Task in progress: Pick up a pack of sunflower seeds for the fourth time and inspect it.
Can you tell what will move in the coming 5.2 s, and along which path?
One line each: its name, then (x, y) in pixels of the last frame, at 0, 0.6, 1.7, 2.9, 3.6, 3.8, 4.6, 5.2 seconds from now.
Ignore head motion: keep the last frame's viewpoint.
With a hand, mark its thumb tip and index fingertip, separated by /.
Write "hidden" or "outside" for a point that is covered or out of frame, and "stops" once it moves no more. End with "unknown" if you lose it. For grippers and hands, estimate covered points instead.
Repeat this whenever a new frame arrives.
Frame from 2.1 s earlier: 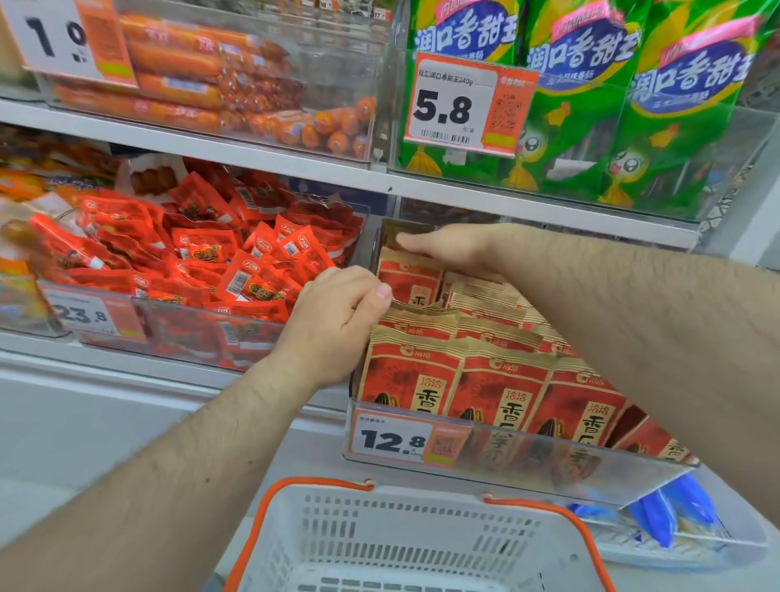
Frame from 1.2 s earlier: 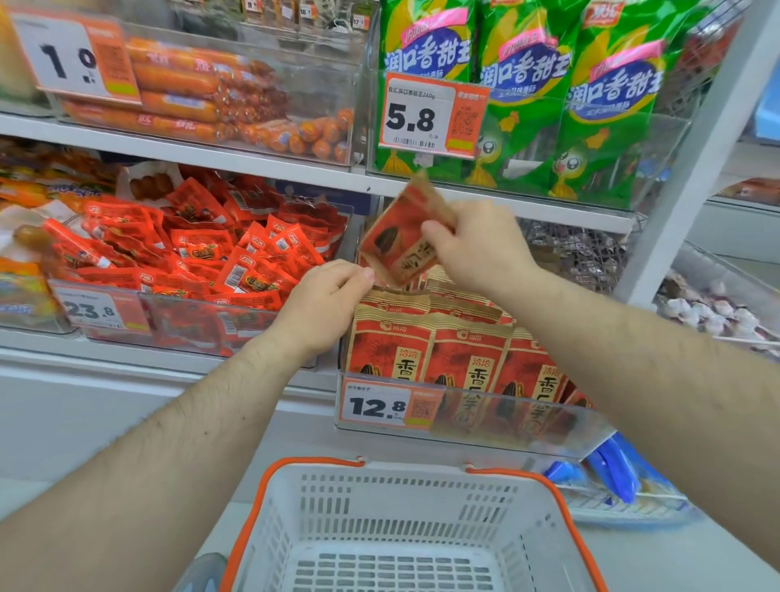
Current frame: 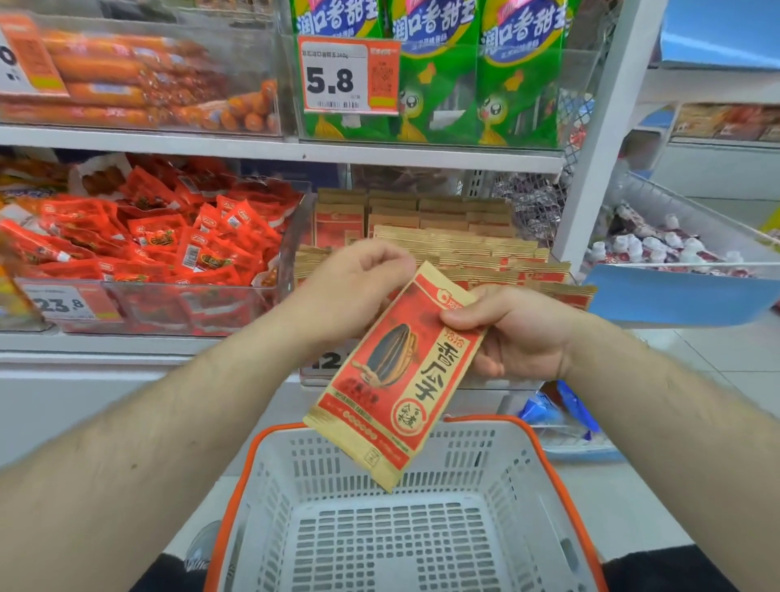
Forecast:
red and tan sunflower seed packet: (400, 370) (410, 421) (399, 415) (386, 406) (392, 439) (405, 445) (404, 433) (400, 422)
left hand: (410, 263)/(424, 275) (390, 327)/(423, 345) (361, 320)/(408, 348) (335, 320)/(377, 340) (394, 349)/(426, 393) (402, 357)/(435, 403) (405, 343)/(440, 398) (391, 334)/(418, 371)
right hand: (435, 324)/(446, 344) (447, 333)/(440, 367) (424, 364)/(418, 412) (414, 471)/(398, 444) (411, 403)/(417, 446) (432, 373)/(429, 412) (404, 396)/(427, 441) (404, 438)/(416, 474)

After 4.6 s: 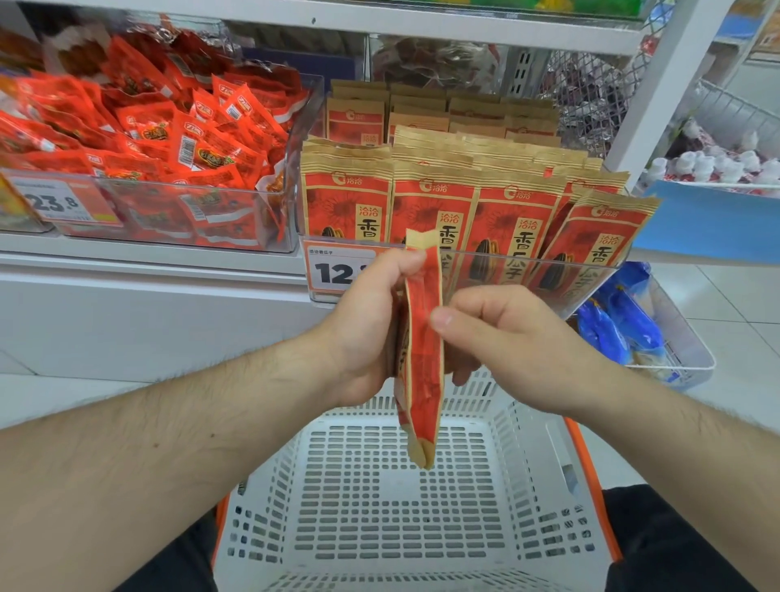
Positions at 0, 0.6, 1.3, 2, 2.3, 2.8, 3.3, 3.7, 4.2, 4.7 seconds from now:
red and tan sunflower seed packet: (420, 348) (416, 336) (396, 336) (414, 330) (429, 337) (421, 339) (413, 338) (408, 338) (403, 359) (425, 374)
left hand: (426, 252)/(464, 312) (412, 241)/(441, 283) (388, 240)/(424, 274) (399, 239)/(431, 260) (407, 249)/(444, 262) (390, 251)/(429, 274) (371, 264)/(413, 285) (370, 267)/(412, 290) (411, 278)/(446, 302) (458, 281)/(463, 354)
right hand: (423, 308)/(446, 356) (420, 352)/(431, 390) (417, 381)/(432, 385) (413, 360)/(413, 358) (471, 263)/(457, 317) (450, 295)/(446, 343) (435, 327)/(432, 350) (427, 357)/(419, 342) (422, 322)/(413, 352) (444, 303)/(445, 342)

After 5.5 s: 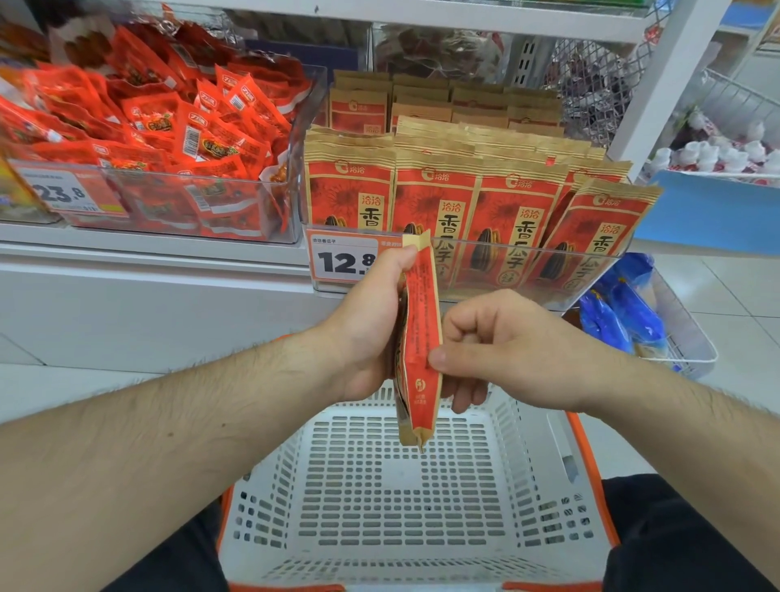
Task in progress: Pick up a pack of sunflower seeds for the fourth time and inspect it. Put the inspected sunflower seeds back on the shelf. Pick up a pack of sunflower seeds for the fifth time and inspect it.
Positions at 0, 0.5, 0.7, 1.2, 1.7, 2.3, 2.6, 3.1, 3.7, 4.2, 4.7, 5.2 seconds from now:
red and tan sunflower seed packet: (418, 342) (414, 334) (415, 335) (409, 333) (411, 333) (429, 312) (444, 267) (438, 234) (431, 32) (360, 96) (356, 136) (357, 143)
left hand: (419, 245)/(449, 314) (402, 239)/(431, 303) (399, 242)/(430, 306) (392, 240)/(419, 293) (386, 235)/(448, 278) (401, 227)/(436, 240) (418, 263)/(438, 264) (286, 87)/(294, 66) (322, 115)/(340, 142) (306, 127)/(340, 154) (302, 133)/(339, 158) (292, 135)/(336, 155)
right hand: (425, 348)/(444, 374) (426, 381)/(450, 402) (427, 383)/(436, 396) (438, 411)/(432, 397) (434, 348)/(446, 322) (432, 324)/(435, 304) (456, 278)/(456, 269) (473, 238)/(455, 248) (471, 16)/(442, 36) (369, 80)/(363, 88) (369, 99)/(364, 100) (332, 127)/(347, 136)

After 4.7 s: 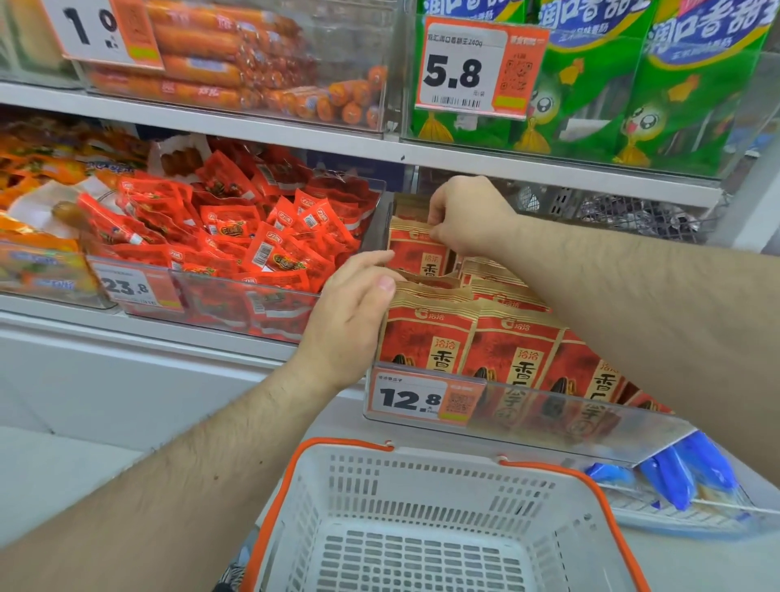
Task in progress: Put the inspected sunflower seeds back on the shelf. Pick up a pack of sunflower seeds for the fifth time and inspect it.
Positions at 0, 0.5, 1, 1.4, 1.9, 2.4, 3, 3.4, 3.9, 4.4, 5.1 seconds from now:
red and tan sunflower seed packet: (420, 259) (424, 270) (449, 217) (476, 243) (492, 430) (512, 487) (499, 491) (492, 490) (485, 476) (480, 475) (492, 498)
left hand: (384, 274)/(407, 287) (376, 279)/(411, 292) (380, 276)/(414, 285) (403, 284)/(444, 300) (468, 313)/(484, 300) (483, 366)/(529, 385) (474, 366)/(516, 398) (459, 369)/(501, 402) (439, 364)/(483, 396) (428, 365)/(475, 402) (471, 394)/(514, 429)
right hand: (437, 228)/(433, 230) (403, 257)/(413, 260) (480, 185)/(478, 206) (549, 233)/(543, 235) (541, 372)/(528, 360) (564, 379)/(550, 421) (551, 412)/(533, 448) (536, 436)/(521, 476) (523, 477)/(520, 515) (532, 548)/(505, 491) (529, 475)/(529, 507)

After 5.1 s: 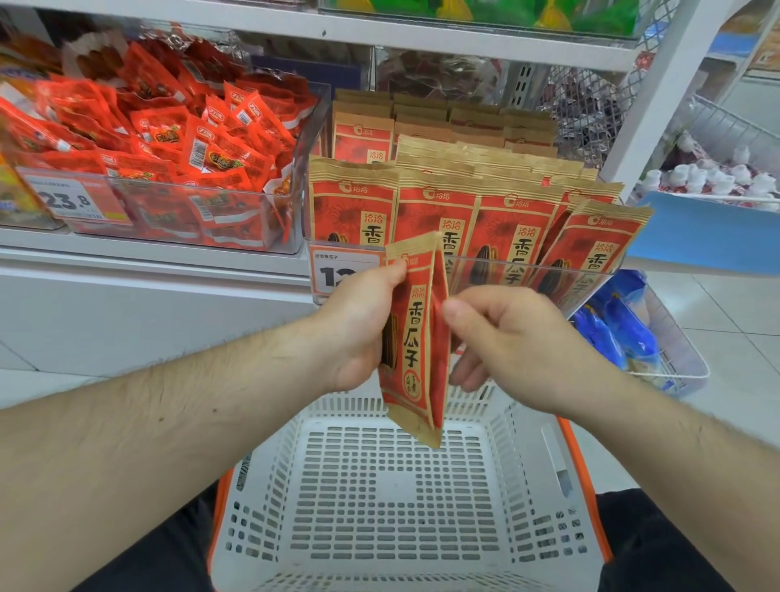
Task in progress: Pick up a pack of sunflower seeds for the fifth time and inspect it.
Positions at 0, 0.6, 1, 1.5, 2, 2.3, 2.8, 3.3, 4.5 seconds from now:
red and tan sunflower seed packet: (414, 339) (428, 369) (420, 365) (417, 359) (413, 354) (410, 352) (415, 341) (438, 337) (417, 343)
left hand: (400, 261)/(440, 290) (466, 291)/(457, 337) (429, 276)/(463, 318) (415, 270)/(448, 313) (408, 266)/(434, 314) (404, 263)/(427, 309) (390, 242)/(444, 277) (402, 253)/(440, 264) (372, 274)/(408, 294)
right hand: (437, 308)/(439, 336) (453, 297)/(448, 325) (427, 340)/(442, 361) (428, 359)/(447, 391) (422, 416)/(435, 428) (440, 433)/(433, 425) (413, 365)/(426, 344) (472, 268)/(465, 324) (435, 359)/(430, 365)

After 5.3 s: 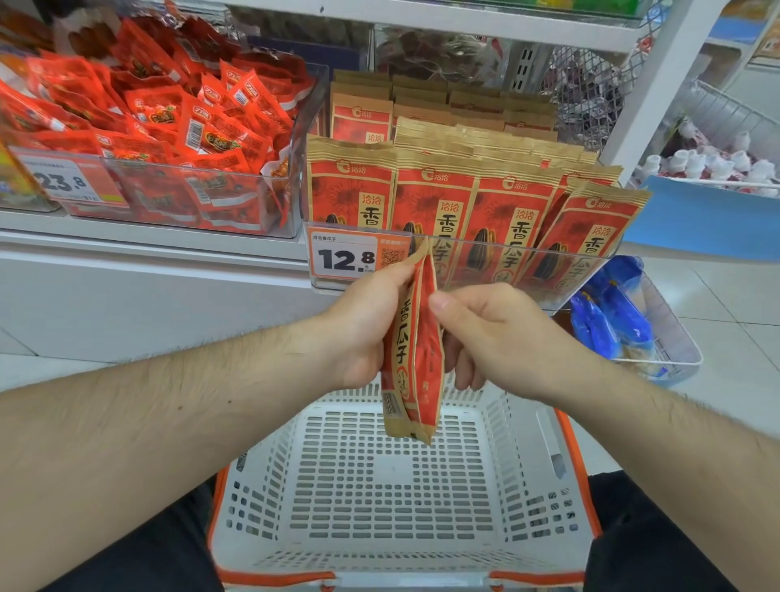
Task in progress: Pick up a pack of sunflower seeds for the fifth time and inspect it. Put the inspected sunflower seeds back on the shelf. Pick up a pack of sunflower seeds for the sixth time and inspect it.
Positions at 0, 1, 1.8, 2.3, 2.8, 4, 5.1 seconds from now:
red and tan sunflower seed packet: (413, 343) (422, 344) (419, 335) (408, 325) (423, 296) (366, 82) (359, 139)
left hand: (428, 252)/(452, 296) (429, 253)/(456, 300) (412, 246)/(426, 301) (385, 231)/(436, 264) (399, 217)/(431, 233) (327, 138)/(345, 154) (321, 143)/(334, 158)
right hand: (425, 297)/(436, 346) (428, 328)/(436, 358) (431, 404)/(442, 412) (424, 359)/(437, 333) (422, 312)/(425, 302) (371, 93)/(368, 85) (357, 106)/(357, 103)

